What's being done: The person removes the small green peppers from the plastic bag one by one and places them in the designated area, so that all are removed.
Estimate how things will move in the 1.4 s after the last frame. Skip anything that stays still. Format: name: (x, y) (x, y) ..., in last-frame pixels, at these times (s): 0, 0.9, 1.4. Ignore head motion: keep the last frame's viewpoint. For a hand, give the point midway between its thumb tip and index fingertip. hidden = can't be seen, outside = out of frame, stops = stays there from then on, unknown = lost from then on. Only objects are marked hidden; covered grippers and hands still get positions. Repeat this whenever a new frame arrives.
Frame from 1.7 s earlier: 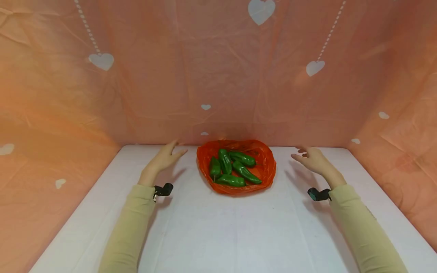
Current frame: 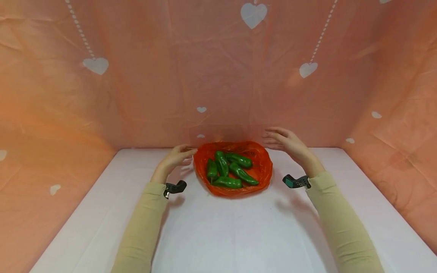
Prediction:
right hand: (265, 131) (245, 144) (244, 147)

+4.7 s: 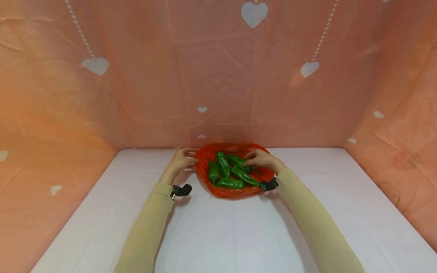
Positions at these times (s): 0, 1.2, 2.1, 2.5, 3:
green pepper: (239, 162) (238, 153) (244, 136) (257, 133) (269, 134)
right hand: (241, 162) (240, 154) (247, 139) (259, 136) (271, 137)

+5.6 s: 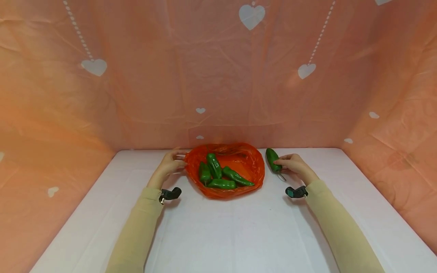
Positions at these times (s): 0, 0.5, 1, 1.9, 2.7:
right hand: (273, 162) (273, 163) (275, 162) (282, 149) (269, 140)

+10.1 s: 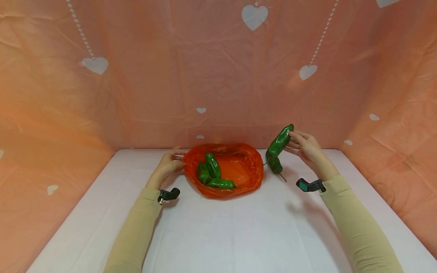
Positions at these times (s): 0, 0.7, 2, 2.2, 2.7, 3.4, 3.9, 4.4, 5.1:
green pepper: (280, 141) (293, 148) (291, 161) (290, 162) (288, 165) stops
right hand: (288, 131) (296, 136) (290, 151) (288, 153) (286, 156) (286, 161) (286, 160) (287, 158) (292, 153)

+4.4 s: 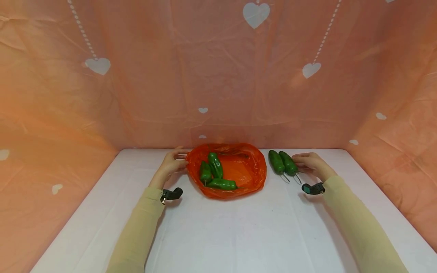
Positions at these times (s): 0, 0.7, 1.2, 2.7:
right hand: (290, 158) (296, 153) (297, 145) (255, 144)

